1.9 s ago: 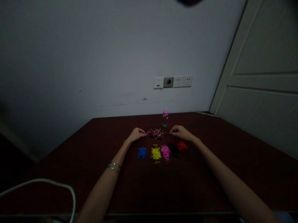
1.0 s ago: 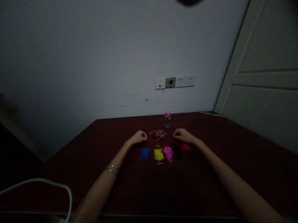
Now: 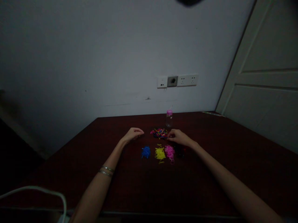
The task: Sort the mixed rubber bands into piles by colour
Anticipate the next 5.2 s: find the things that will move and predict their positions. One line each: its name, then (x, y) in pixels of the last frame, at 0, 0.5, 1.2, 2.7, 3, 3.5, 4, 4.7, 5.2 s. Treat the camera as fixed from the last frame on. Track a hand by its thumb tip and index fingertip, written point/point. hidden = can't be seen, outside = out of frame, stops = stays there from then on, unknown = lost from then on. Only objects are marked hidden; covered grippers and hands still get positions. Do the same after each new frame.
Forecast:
black rubber band: hidden (165, 140) (176, 142) hidden hidden hidden hidden hidden hidden
black rubber band: hidden hidden hidden hidden hidden (161, 140) (160, 139) (162, 132) (167, 134)
left hand: (144, 133)/(144, 134) (143, 131)/(142, 133) (144, 131)/(144, 133) (156, 134)/(156, 135) (158, 138)/(159, 138) (160, 140)/(161, 141) (158, 139)/(160, 140) (160, 132)/(161, 133) (164, 134)/(166, 135)
right hand: (169, 139)/(168, 139) (166, 139)/(167, 140) (180, 141)/(177, 142) (175, 141)/(173, 145) (178, 138)/(174, 139) (179, 140)/(175, 141) (178, 141)/(174, 141) (170, 135)/(169, 135) (169, 134)/(169, 136)

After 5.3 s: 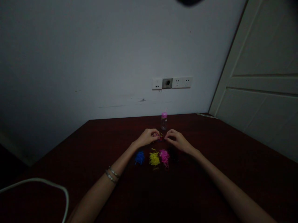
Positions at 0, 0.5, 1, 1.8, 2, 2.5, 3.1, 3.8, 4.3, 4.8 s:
black rubber band: (164, 139) (170, 146) hidden hidden hidden hidden hidden hidden hidden hidden
pink rubber band: hidden hidden (149, 142) (155, 141) (163, 145) hidden hidden hidden hidden hidden
red rubber band: hidden hidden hidden hidden hidden hidden hidden (163, 137) (175, 140) (183, 145)
left hand: (158, 138)/(159, 137) (148, 144)/(148, 144) (149, 143)/(149, 143) (154, 142)/(155, 143) (162, 144)/(163, 146) (163, 143)/(164, 143) (141, 132)/(142, 135) (140, 132)/(142, 136) (141, 133)/(142, 136) (142, 136)/(142, 137)
right hand: (166, 139)/(166, 140) (171, 146)/(171, 147) (172, 143)/(171, 143) (175, 140)/(172, 141) (176, 139)/(173, 139) (176, 139)/(173, 139) (167, 137)/(166, 137) (165, 136)/(164, 137) (177, 139)/(177, 140) (186, 145)/(184, 146)

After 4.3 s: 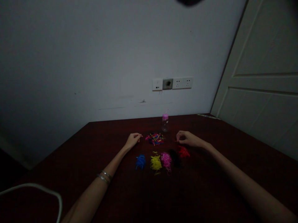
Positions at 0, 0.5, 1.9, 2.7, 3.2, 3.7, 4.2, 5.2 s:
red rubber band: (177, 142) (185, 147) hidden hidden hidden hidden hidden hidden
pink rubber band: hidden hidden (151, 137) (162, 154) hidden hidden hidden hidden
left hand: (141, 134)/(143, 138) (142, 137)/(143, 139) (150, 138)/(150, 139) (161, 155)/(162, 155) (143, 133)/(143, 137) (141, 133)/(141, 137) (140, 134)/(140, 137) (144, 139)/(143, 140)
right hand: (179, 141)/(178, 142) (188, 147)/(187, 148) (179, 142)/(178, 143) (179, 144)/(177, 145) (170, 142)/(167, 142) (164, 143)/(163, 144) (160, 142)/(159, 143) (169, 137)/(168, 138)

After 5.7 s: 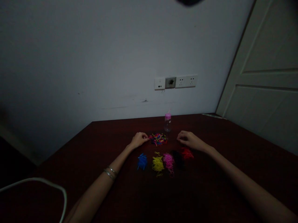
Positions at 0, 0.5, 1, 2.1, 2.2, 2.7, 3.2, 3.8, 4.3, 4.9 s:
pink rubber band: (149, 138) (149, 139) (149, 138) (166, 142) (166, 143) (168, 152) hidden hidden hidden hidden
left hand: (149, 139)/(147, 139) (148, 139)/(148, 139) (147, 138)/(148, 138) (165, 142)/(166, 143) (165, 142)/(166, 143) (148, 135)/(149, 137) (147, 139)/(147, 139) (147, 138)/(147, 138) (148, 138)/(148, 139) (148, 136)/(149, 136)
right hand: (179, 140)/(178, 141) (181, 141)/(179, 141) (181, 141)/(179, 142) (169, 144)/(167, 143) (169, 144)/(168, 144) (169, 154)/(167, 154) (171, 149)/(169, 150) (171, 147)/(171, 149) (172, 147)/(171, 149) (172, 143)/(170, 144)

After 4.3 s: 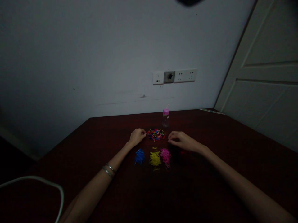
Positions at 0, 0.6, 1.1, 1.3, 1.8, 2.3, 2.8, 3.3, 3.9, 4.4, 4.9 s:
red rubber band: (147, 134) (147, 131) (165, 138) (165, 137) (183, 141) hidden hidden hidden hidden hidden hidden
left hand: (145, 134)/(146, 134) (145, 131)/(146, 132) (163, 139)/(164, 140) (163, 138)/(164, 138) (148, 129)/(148, 129) (146, 134)/(147, 134) (150, 139)/(151, 138) (151, 138)/(151, 139) (149, 133)/(149, 134) (148, 132)/(148, 132) (146, 135)/(147, 135)
right hand: (169, 142)/(169, 144) (170, 139)/(168, 140) (167, 140)/(165, 139) (169, 138)/(167, 139) (184, 142)/(183, 142) (185, 135)/(184, 136) stops

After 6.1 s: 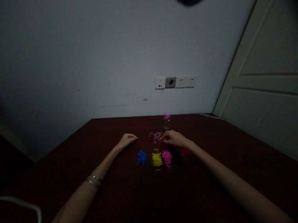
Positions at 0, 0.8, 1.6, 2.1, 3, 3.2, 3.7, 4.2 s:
blue rubber band: (162, 141) (160, 142) (143, 151) hidden hidden hidden hidden hidden
pink rubber band: hidden hidden hidden hidden (150, 141) (150, 141) (149, 141) (157, 138)
left hand: (137, 138)/(137, 139) (137, 139)/(138, 141) (137, 139)/(138, 140) (138, 140)/(138, 141) (150, 141)/(150, 140) (150, 141)/(150, 141) (148, 141)/(149, 142) (157, 139)/(157, 140)
right hand: (164, 142)/(163, 141) (161, 141)/(161, 142) (146, 151)/(144, 152) (156, 141)/(154, 142) (183, 138)/(181, 138) (182, 138)/(180, 137) (183, 138)/(181, 137) (173, 139)/(170, 136)

